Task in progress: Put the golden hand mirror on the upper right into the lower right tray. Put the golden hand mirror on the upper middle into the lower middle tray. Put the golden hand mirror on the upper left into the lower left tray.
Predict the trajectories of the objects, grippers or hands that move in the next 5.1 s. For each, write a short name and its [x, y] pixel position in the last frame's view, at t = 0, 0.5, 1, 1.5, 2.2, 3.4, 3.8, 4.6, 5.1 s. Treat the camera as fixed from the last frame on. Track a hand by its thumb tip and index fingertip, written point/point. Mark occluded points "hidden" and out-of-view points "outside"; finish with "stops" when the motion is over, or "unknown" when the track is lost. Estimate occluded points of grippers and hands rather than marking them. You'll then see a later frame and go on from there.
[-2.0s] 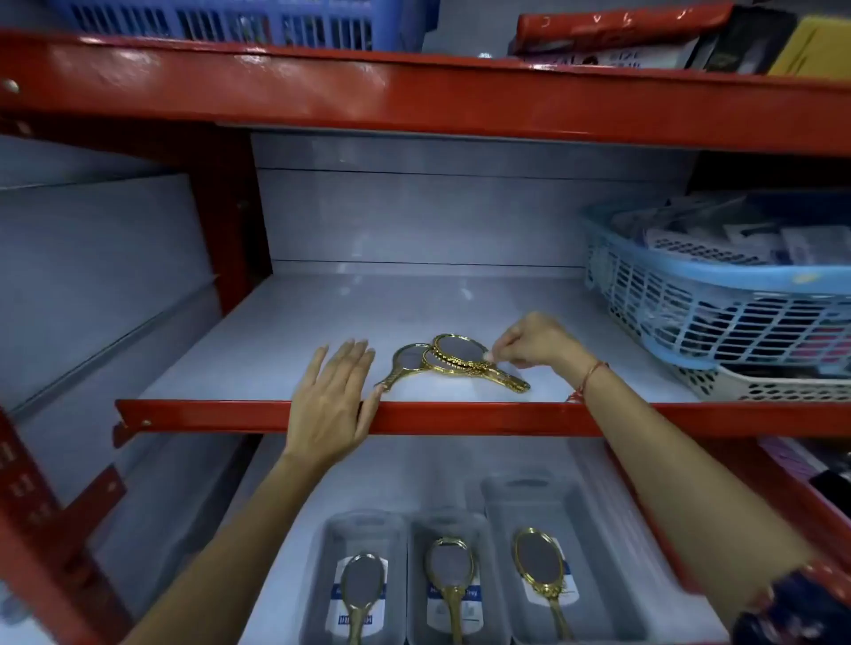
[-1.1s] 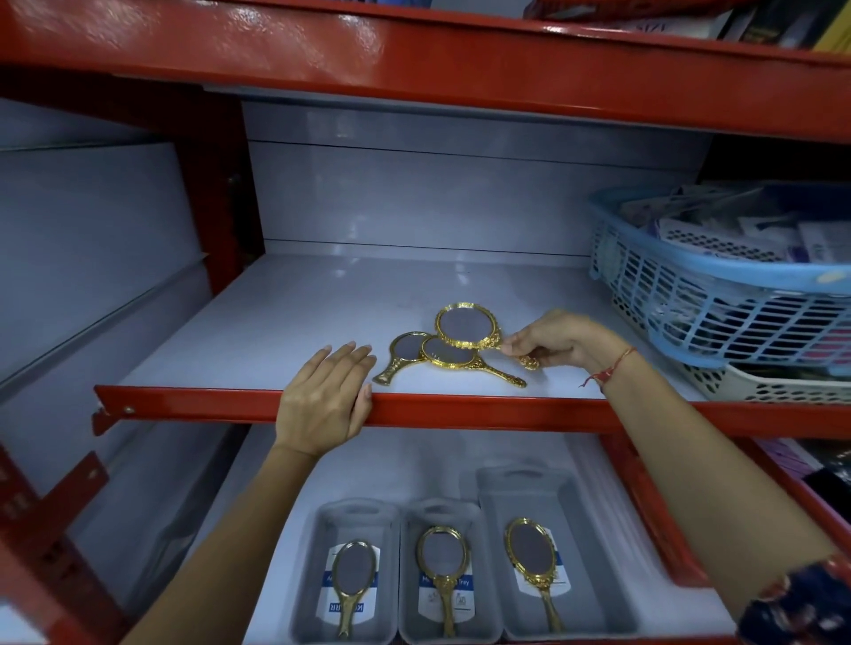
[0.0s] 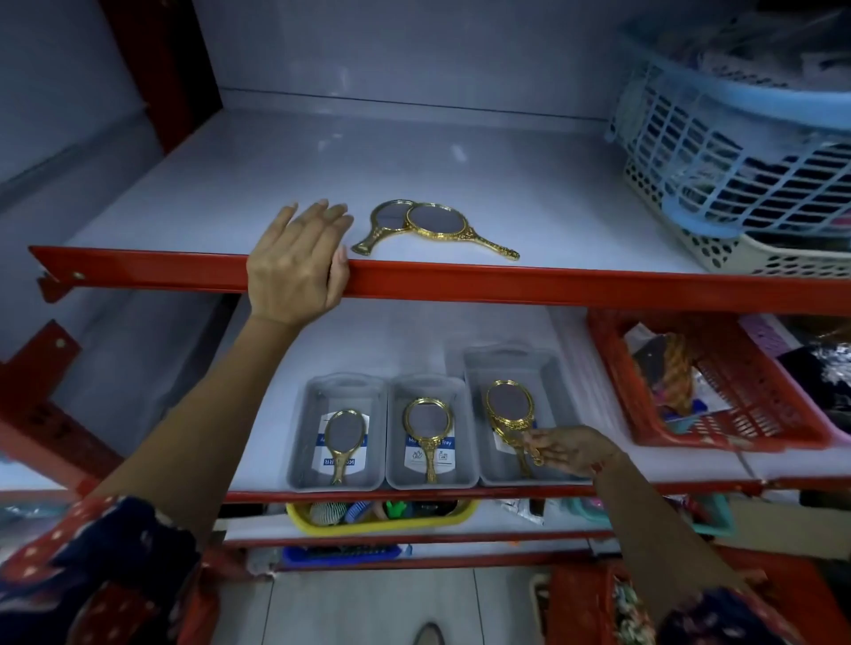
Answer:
round golden hand mirror: [445, 223] [445, 223] [445, 223] [447, 225] [460, 183] [424, 430] stops
left hand: [338, 238]/[343, 211] [341, 241]/[343, 211] [340, 241]/[340, 212] [339, 238]/[340, 211] [338, 237]/[339, 208] [341, 241]/[343, 210] [338, 239]/[341, 210] [298, 228]/[293, 200] [296, 227]/[296, 197]
right hand: [527, 448]/[524, 443] [529, 460]/[542, 460] [519, 334]/[512, 322] [471, 234]/[487, 225] [490, 231]/[483, 214] [438, 461]/[445, 459] [468, 426]/[468, 421] [403, 225]/[419, 234] [411, 247]/[424, 240]

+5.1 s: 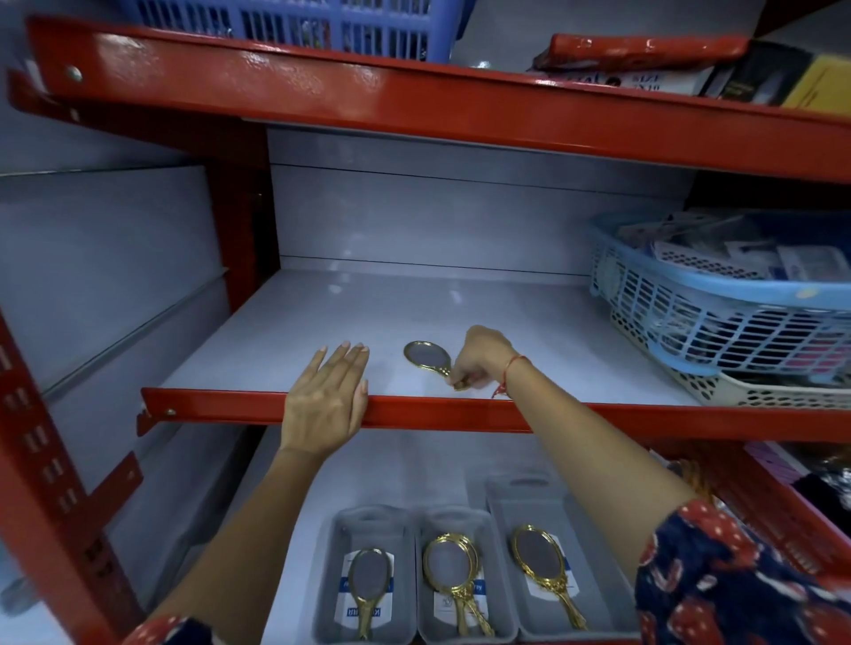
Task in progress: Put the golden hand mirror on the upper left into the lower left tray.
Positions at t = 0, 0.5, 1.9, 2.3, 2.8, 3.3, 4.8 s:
small golden hand mirror: [432, 359] [445, 338] [365, 582] [359, 586] [368, 583] stops
left hand: [360, 370]/[357, 346] [358, 371]/[357, 346] [362, 375]/[364, 345] [361, 478]/[353, 447] [348, 548]/[346, 580] [339, 539]/[350, 578] [436, 555]/[447, 579]
right hand: [446, 384]/[458, 379] [457, 382]/[449, 374] [378, 630]/[371, 623] [388, 605]/[383, 609] [378, 585]/[369, 592] [377, 590]/[363, 601] [473, 579]/[466, 586]

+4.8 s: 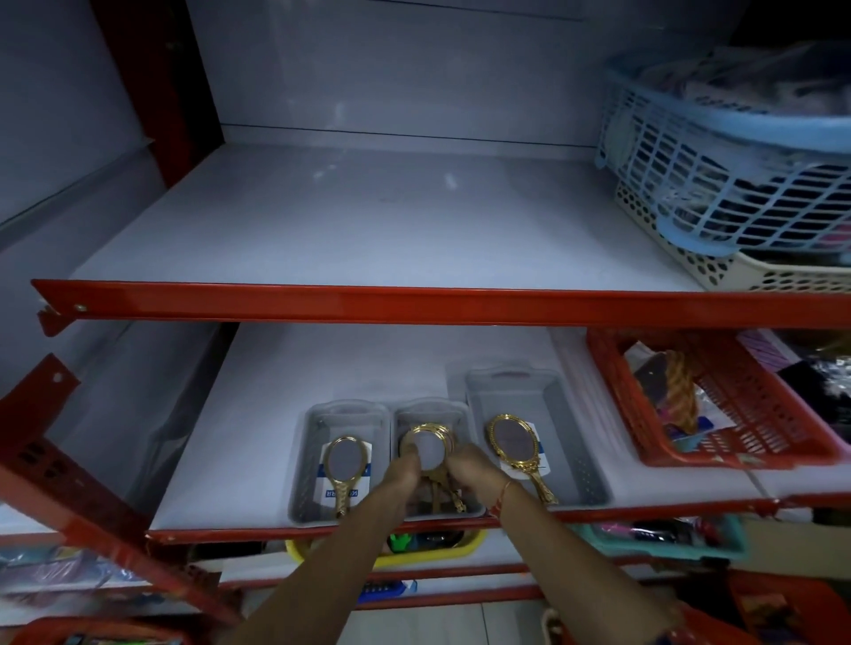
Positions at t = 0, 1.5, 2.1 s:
left hand: [412, 444]/[424, 463] [491, 427]/[510, 447] [508, 431]/[524, 462]
right hand: [447, 464]/[440, 470] [550, 447]/[547, 449] [537, 472]/[535, 481]

